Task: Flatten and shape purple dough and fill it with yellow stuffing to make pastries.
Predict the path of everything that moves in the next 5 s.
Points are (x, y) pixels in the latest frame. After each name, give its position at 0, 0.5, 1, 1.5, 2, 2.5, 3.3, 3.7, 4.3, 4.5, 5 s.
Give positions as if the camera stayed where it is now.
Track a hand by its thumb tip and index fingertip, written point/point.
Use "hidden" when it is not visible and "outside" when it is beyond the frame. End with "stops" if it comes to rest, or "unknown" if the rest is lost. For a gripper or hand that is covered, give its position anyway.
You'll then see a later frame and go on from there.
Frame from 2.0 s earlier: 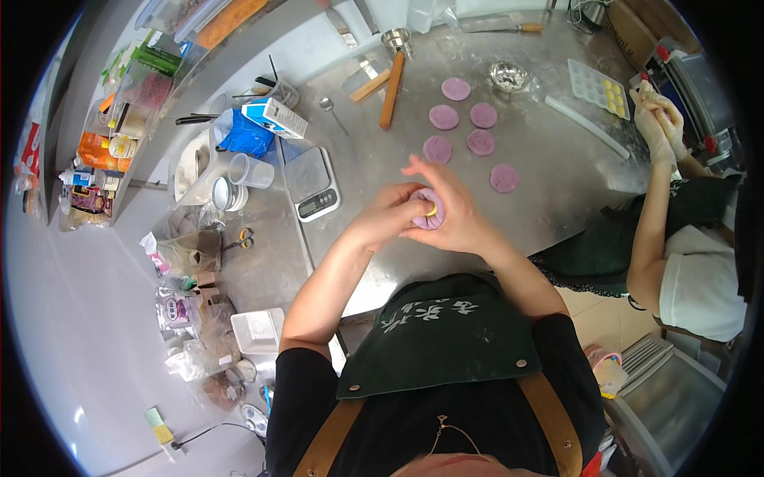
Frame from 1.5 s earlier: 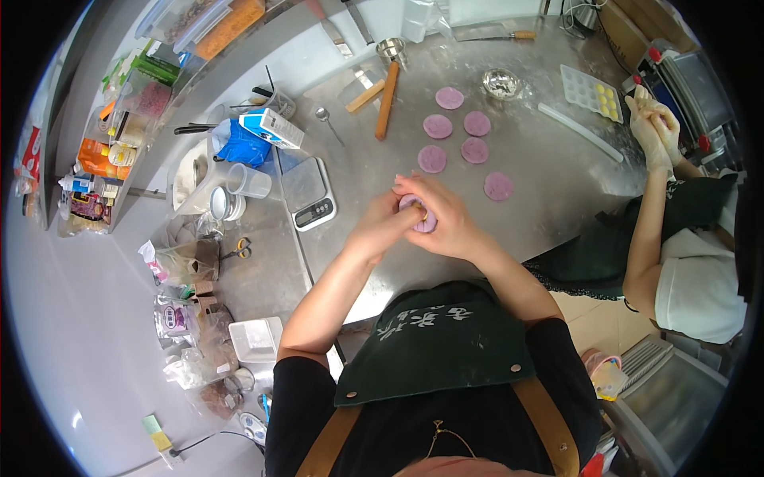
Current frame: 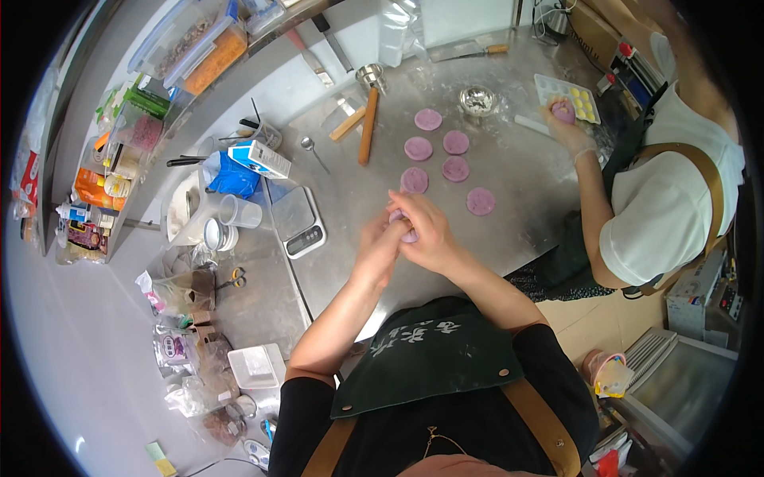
purple dough ball with yellow filling: (403, 227) (407, 228) (401, 225) (403, 231) (400, 230) (401, 233) (418, 215) (415, 224) (415, 227) (410, 231) (407, 235)
left hand: (405, 220)/(412, 208) (405, 220)/(411, 202) (400, 218)/(406, 204) (401, 221)/(408, 209) (396, 222)/(405, 212) (399, 226)/(407, 212) (389, 212)/(411, 200) (376, 208)/(410, 204) (378, 221)/(419, 215) (374, 225)/(417, 213) (373, 231)/(412, 213)
right hand: (393, 229)/(388, 189) (389, 231)/(391, 189) (388, 230)/(388, 188) (389, 230)/(386, 191) (387, 234)/(384, 189) (386, 235)/(380, 193) (392, 222)/(401, 176) (391, 236)/(394, 193) (392, 240)/(388, 219) stops

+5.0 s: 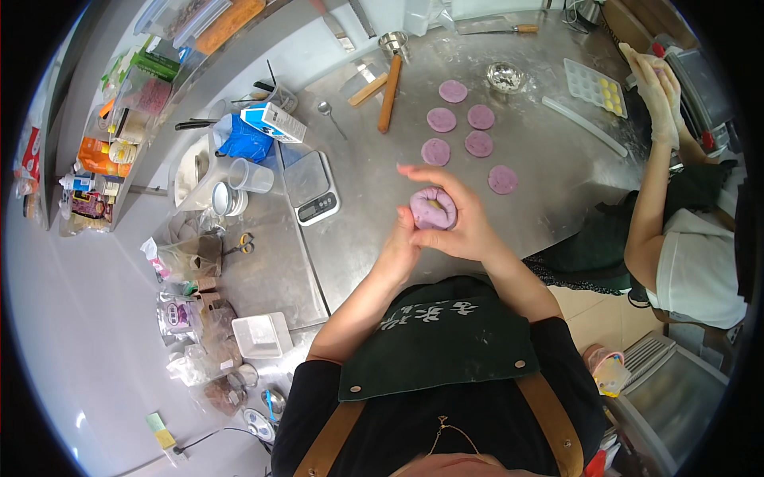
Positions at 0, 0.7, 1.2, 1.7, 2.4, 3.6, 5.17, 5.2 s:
left hand: (396, 202)/(436, 187) (397, 202)/(440, 192) (398, 204)/(440, 188) (396, 200)/(439, 192) (404, 207)/(444, 195) (396, 208)/(442, 208) (388, 207)/(434, 208) (390, 206)/(436, 209)
right hand: (412, 216)/(413, 189) (412, 221)/(414, 202) (413, 214)/(414, 202) (416, 210)/(407, 196) (421, 195)/(411, 197) (415, 204)/(404, 193) (415, 207)/(397, 213) (416, 204)/(398, 211)

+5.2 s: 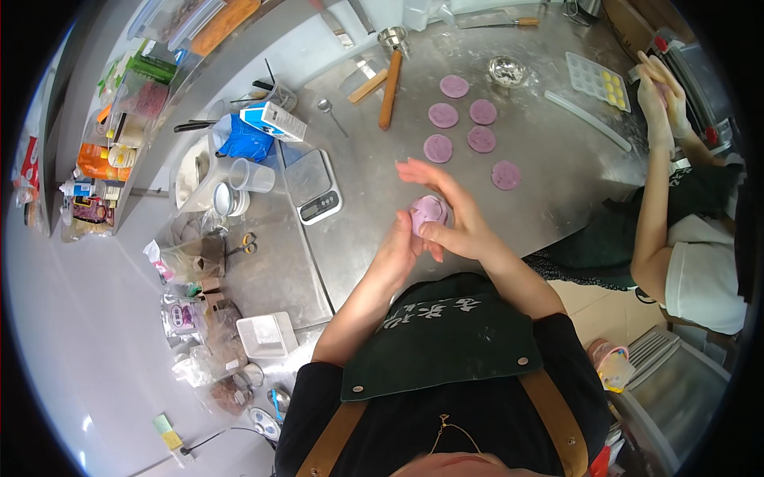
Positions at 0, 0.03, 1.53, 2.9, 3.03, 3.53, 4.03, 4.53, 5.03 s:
left hand: (392, 206)/(438, 207) (393, 206)/(440, 208) (394, 201)/(436, 202) (406, 217)/(446, 207) (398, 215)/(438, 206) (396, 215)/(442, 212) (400, 211)/(444, 207) (401, 211)/(442, 214) (404, 200)/(429, 199)
right hand: (419, 207)/(401, 213) (420, 204)/(402, 211) (418, 198)/(402, 187) (425, 196)/(412, 201) (419, 206)/(404, 202) (418, 198)/(399, 202) (422, 195)/(407, 207) (423, 195)/(401, 204) (473, 178)/(444, 153)

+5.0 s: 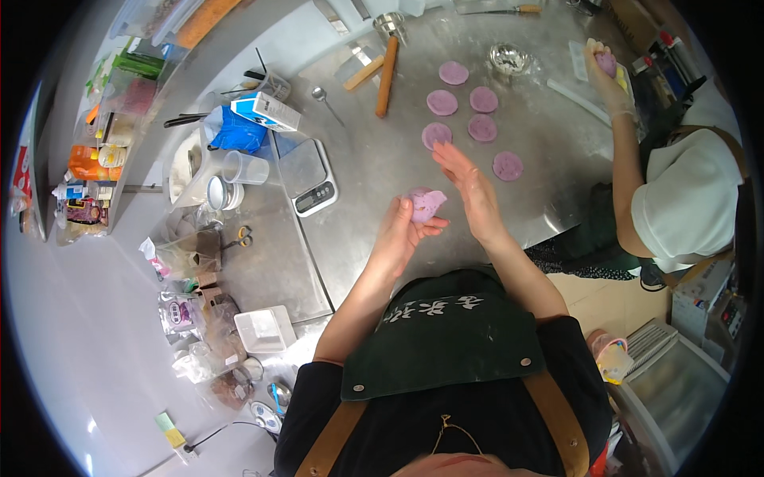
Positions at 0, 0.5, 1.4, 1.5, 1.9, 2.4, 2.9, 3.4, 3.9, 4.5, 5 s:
purple dough ball with yellow filling: (425, 205) (413, 203) (415, 205) (418, 207) (409, 211) (412, 204) (413, 206) (412, 201) (415, 201) (419, 207) (410, 199)
left hand: (401, 192)/(426, 190) (419, 206)/(401, 186) (416, 212)/(406, 189) (416, 214)/(407, 192) (409, 218)/(397, 197) (395, 203)/(401, 187) (400, 201)/(410, 186) (392, 200)/(408, 185) (401, 200)/(410, 184) (407, 194)/(417, 185) (394, 182)/(406, 177)
right hand: (473, 169)/(442, 142) (435, 209)/(434, 195) (422, 212)/(428, 190) (424, 213)/(429, 192) (411, 217)/(421, 194) (414, 207)/(423, 181) (411, 211)/(424, 181) (413, 205)/(422, 179) (417, 206)/(430, 178) (419, 204)/(435, 182) (414, 199)/(422, 177)

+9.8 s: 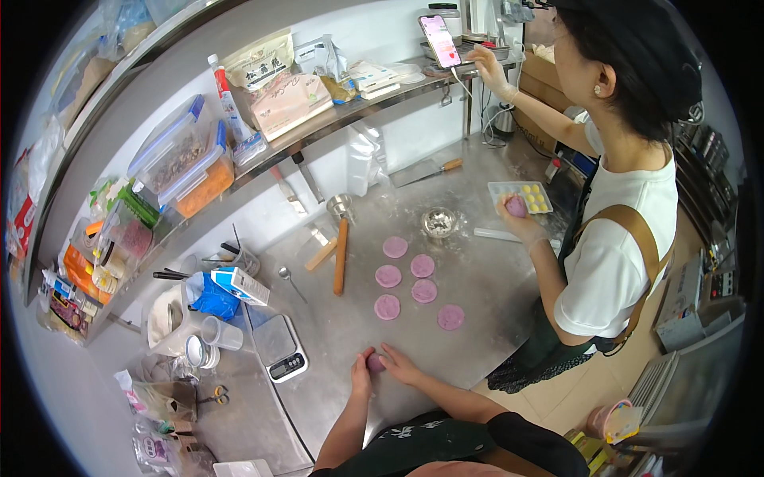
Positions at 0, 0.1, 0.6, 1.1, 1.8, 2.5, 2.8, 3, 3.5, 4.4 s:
right hand: (379, 356)/(381, 341) (379, 355)/(382, 340) (379, 354)/(382, 339) (378, 356)/(381, 341) (392, 375)/(399, 352) (383, 364)/(392, 339) (384, 367)/(392, 344) (387, 367)/(395, 344) (382, 365)/(386, 343) (381, 364)/(388, 340)

